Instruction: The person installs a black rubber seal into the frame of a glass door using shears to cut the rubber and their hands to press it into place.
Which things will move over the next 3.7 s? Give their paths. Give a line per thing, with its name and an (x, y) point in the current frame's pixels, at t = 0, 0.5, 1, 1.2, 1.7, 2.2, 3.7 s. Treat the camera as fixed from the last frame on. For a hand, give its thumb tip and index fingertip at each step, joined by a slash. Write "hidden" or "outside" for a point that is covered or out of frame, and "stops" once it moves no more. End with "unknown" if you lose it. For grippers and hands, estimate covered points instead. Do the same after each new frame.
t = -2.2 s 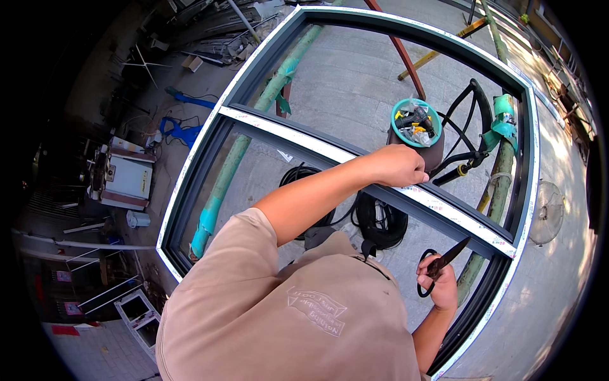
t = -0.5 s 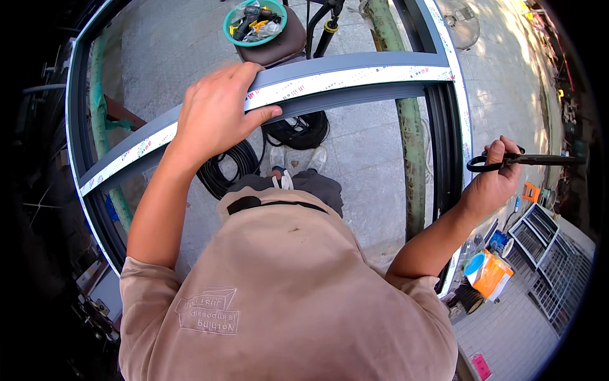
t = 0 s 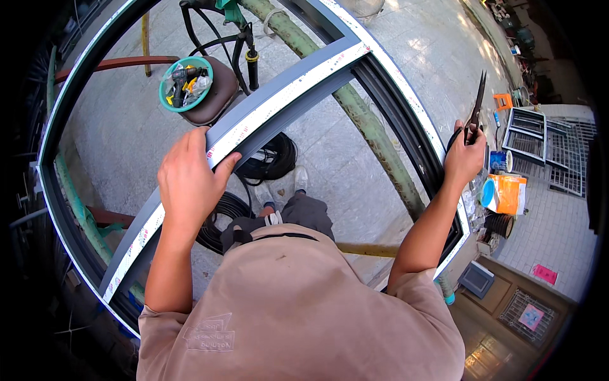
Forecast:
large black shears: (472, 122) (461, 114) (463, 113) (469, 117) (473, 111) (471, 100) (486, 133)
left hand: (231, 157)/(205, 136) (228, 154)/(200, 135) (221, 153)/(197, 133) (228, 152)/(204, 125) (230, 148)/(219, 132) (243, 131)/(233, 118) (225, 154)/(212, 117)
right hand: (459, 122)/(470, 130) (450, 122)/(461, 127) (451, 122)/(460, 128) (454, 120)/(462, 130) (464, 112)/(472, 115) (464, 101)/(473, 104) (475, 129)/(476, 140)

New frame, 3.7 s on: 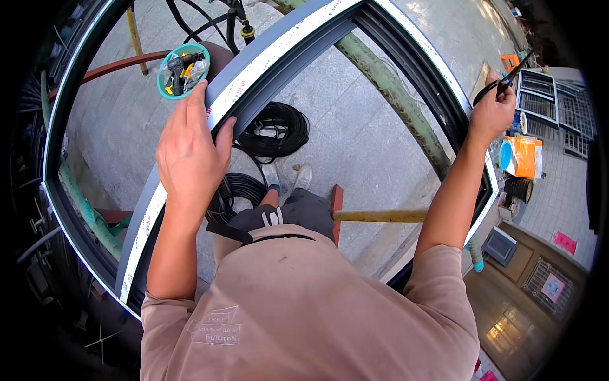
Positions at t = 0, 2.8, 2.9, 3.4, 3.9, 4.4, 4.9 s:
large black shears: (505, 82) (430, 157) (438, 152) (435, 127) (443, 162) (388, 99) (381, 63)
black rubber seal strip: (272, 130) (274, 161) (274, 165) (280, 171) (312, 171) (314, 150) (317, 119)
left hand: (227, 120)/(207, 80) (278, 169)/(276, 169) (278, 174)/(278, 174) (291, 201)/(297, 200) (286, 201)/(300, 151) (273, 182)/(297, 156) (302, 137)/(308, 126)
right hand: (494, 77)/(496, 90) (434, 140)/(455, 137) (430, 140)/(454, 136) (413, 136)/(443, 137) (419, 144)/(424, 156) (359, 106)/(337, 104) (336, 82)/(333, 76)

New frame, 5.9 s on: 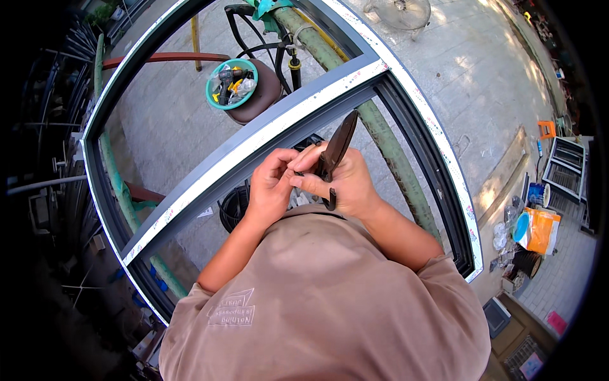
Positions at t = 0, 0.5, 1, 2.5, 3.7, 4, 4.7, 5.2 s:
large black shears: (328, 162) (341, 151) (257, 152) (172, 160) stops
black rubber seal strip: (298, 173) (294, 171) (188, 240) (170, 242) (161, 242) (164, 236) (161, 250) (161, 244)
left hand: (297, 166)/(300, 160) (293, 181)/(292, 175) (182, 239)/(186, 234) (155, 246)/(161, 239) (154, 246)/(160, 234) (155, 245)/(161, 229) (154, 257)/(155, 262) (150, 252)/(155, 251)
right hand: (295, 182)/(300, 171) (302, 179)/(304, 161) (243, 185)/(241, 170) (175, 183)/(174, 176) stops

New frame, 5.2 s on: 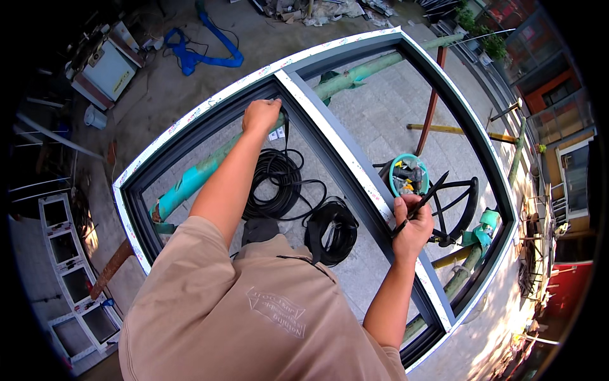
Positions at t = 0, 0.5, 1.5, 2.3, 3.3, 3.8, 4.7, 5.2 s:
black rubber seal strip: (285, 116) (283, 115) (284, 116) (284, 123) (314, 155) (316, 157) (313, 153) (310, 146)
left hand: (279, 100)/(275, 105) (276, 101)/(273, 104) (281, 102)/(276, 108) (283, 126)/(276, 116) (313, 146)/(310, 152) (313, 145)/(311, 149) (310, 139)/(308, 148) (305, 133)/(306, 145)

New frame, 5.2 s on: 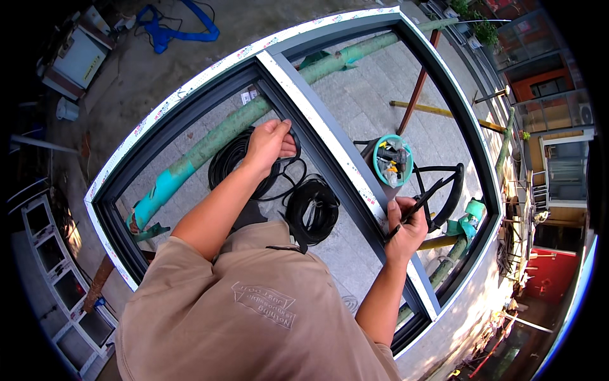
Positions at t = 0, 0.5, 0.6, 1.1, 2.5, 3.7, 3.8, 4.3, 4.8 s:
large black shears: (418, 206) (417, 205) (418, 205) (419, 205) (422, 213) (357, 268) (355, 266) (341, 273) (400, 326)
black rubber seal strip: (294, 136) (289, 130) (289, 130) (287, 127) (286, 136) (337, 220) (343, 226) (352, 217) (361, 248)
left hand: (289, 122)/(290, 135) (283, 112)/(284, 126) (282, 113)/(285, 126) (273, 104)/(286, 122) (273, 109)/(291, 126) (344, 223)/(350, 236) (348, 219)/(354, 232) (353, 187)/(368, 201) (345, 196)/(356, 208)
right hand: (390, 203)/(397, 202) (391, 202)/(398, 202) (391, 202)/(398, 202) (393, 203)/(399, 202) (399, 205)/(405, 204) (333, 265)/(342, 264) (330, 264)/(340, 263) (326, 272)/(334, 271) (382, 322)/(384, 319)

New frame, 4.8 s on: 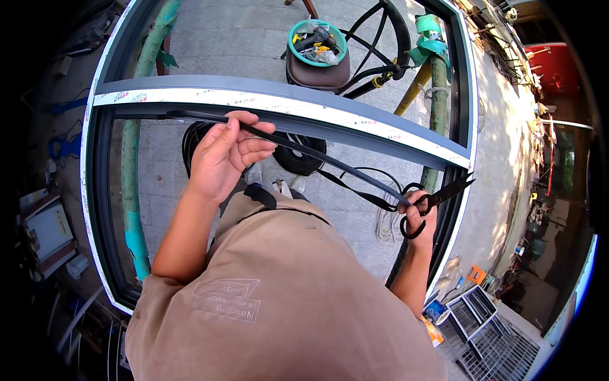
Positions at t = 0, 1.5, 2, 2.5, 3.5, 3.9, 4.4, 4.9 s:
large black shears: (430, 201) (438, 157) (438, 151) stops
black rubber seal strip: (304, 150) (252, 117) (243, 116) (243, 117) (234, 116) stops
left hand: (230, 120)/(254, 119) (223, 110)/(228, 115) (213, 111)/(218, 115) (201, 110)/(206, 117) (191, 110)/(194, 115) (182, 109)/(185, 115) (171, 110)/(176, 116) (185, 109)/(188, 114)
right hand: (406, 208)/(408, 202) (423, 155)/(433, 144) (422, 154)/(434, 141) stops

